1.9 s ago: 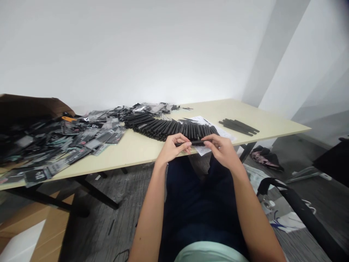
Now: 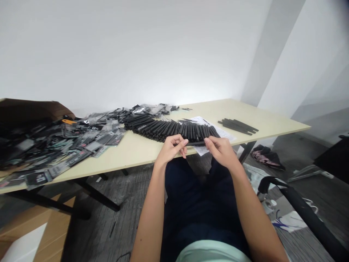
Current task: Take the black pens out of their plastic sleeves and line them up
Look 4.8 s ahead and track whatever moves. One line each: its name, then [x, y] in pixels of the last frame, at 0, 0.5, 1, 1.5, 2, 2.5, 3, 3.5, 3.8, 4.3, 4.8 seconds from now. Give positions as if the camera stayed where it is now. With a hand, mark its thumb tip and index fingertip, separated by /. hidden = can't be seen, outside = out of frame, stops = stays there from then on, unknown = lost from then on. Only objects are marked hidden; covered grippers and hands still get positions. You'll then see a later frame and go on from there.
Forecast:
black pen: [196, 143] [195, 143] [196, 143] [195, 143] [199, 141] [196, 144] [190, 146] [195, 144] [197, 137] [142, 120] [142, 121]
left hand: [190, 140]/[184, 147] [191, 142]/[185, 146] [192, 144]/[186, 146] [192, 144]/[187, 145] [192, 144]/[190, 144] [192, 145]/[190, 145] [187, 138]/[184, 146] [192, 139]/[189, 145] [189, 137]/[187, 140] [140, 119]/[138, 119] [141, 119]/[139, 119]
right hand: [205, 140]/[209, 151] [204, 141]/[204, 144] [204, 140]/[203, 142] [204, 141]/[203, 142] [213, 136]/[213, 143] [211, 136]/[224, 150] [199, 139]/[204, 152] [206, 135]/[209, 152] [217, 131]/[212, 144] [210, 136]/[208, 144] [212, 138]/[213, 144]

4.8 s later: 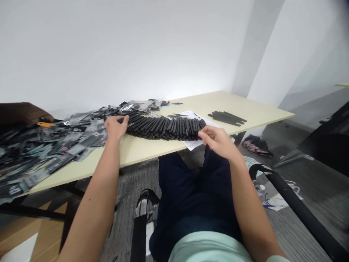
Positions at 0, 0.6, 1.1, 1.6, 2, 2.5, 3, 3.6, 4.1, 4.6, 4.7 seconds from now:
black pen: hidden hidden [221, 118] [203, 129] [178, 142] [179, 146] [168, 142] [166, 143] [170, 144] [172, 141] [173, 142]
left hand: [127, 117]/[125, 117] [133, 117]/[135, 117] [131, 115]/[133, 116] [134, 116]/[137, 117] [174, 141]/[171, 150] [178, 141]/[171, 153] [174, 138]/[171, 150] [174, 140]/[172, 150] [177, 142]/[173, 152] [179, 138]/[174, 149] [179, 139]/[174, 149]
right hand: [199, 133]/[201, 138] [226, 122]/[226, 121] [223, 119]/[222, 121] unknown

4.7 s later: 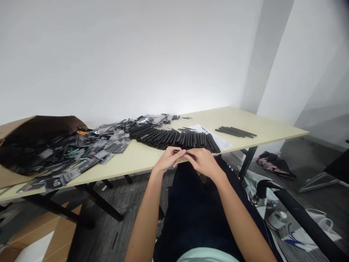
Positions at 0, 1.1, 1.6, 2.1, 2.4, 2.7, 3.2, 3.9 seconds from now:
black pen: [181, 152] [187, 152] [187, 152] [186, 152] [188, 154] [190, 155] stops
left hand: [187, 150]/[183, 159] [188, 153]/[186, 152] [189, 153]/[186, 155] [188, 153]/[188, 152] [190, 157]/[189, 153] [191, 156]/[188, 159] [191, 156]/[188, 164] [190, 156]/[186, 163]
right hand: [186, 155]/[184, 157] [200, 152]/[203, 159] [202, 146]/[208, 158] [201, 148]/[206, 161] [200, 148]/[202, 159] [199, 150]/[205, 161] [200, 151]/[205, 162] [203, 149]/[208, 160]

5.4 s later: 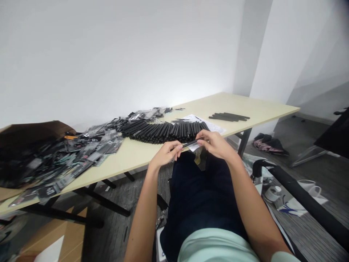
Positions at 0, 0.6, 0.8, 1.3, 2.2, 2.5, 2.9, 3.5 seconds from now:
black pen: [186, 145] [186, 145] [186, 145] [186, 142] [177, 147] [176, 147] [174, 147] [172, 148]
thin plastic sleeve: hidden hidden hidden hidden [190, 143] [196, 142] [202, 141] [198, 113]
right hand: [198, 141]/[197, 141] [196, 139]/[200, 147] [198, 142]/[196, 140] [202, 133]/[202, 133] [196, 140]/[197, 143] [206, 137]/[208, 141] [213, 138]/[216, 142] [198, 114]/[199, 115]

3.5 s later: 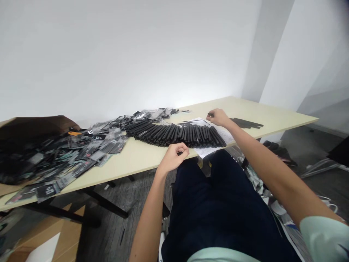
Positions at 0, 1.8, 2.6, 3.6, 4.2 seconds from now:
thin plastic sleeve: [208, 116] [205, 105] [203, 120] [200, 152] [196, 157]
left hand: [188, 151]/[188, 155] [188, 152]/[189, 156] [193, 150]/[189, 152] [197, 155]/[195, 154] [194, 157]/[193, 159]
right hand: [208, 118]/[208, 119] [204, 113]/[207, 109] [207, 123]/[207, 124] [204, 154]/[204, 154] [198, 157]/[199, 157]

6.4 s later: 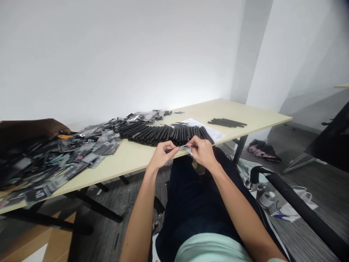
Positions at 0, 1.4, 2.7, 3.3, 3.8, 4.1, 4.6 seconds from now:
black pen: [173, 149] [172, 150] [180, 149] [179, 149] [180, 147] [181, 148] [185, 145]
thin plastic sleeve: [185, 146] [195, 144] hidden hidden hidden hidden hidden
right hand: [191, 146]/[189, 146] [198, 132]/[196, 143] [185, 151]/[186, 148] [184, 146]/[185, 148] [186, 147]/[188, 144] [188, 142]/[190, 149] [194, 144]/[194, 141]

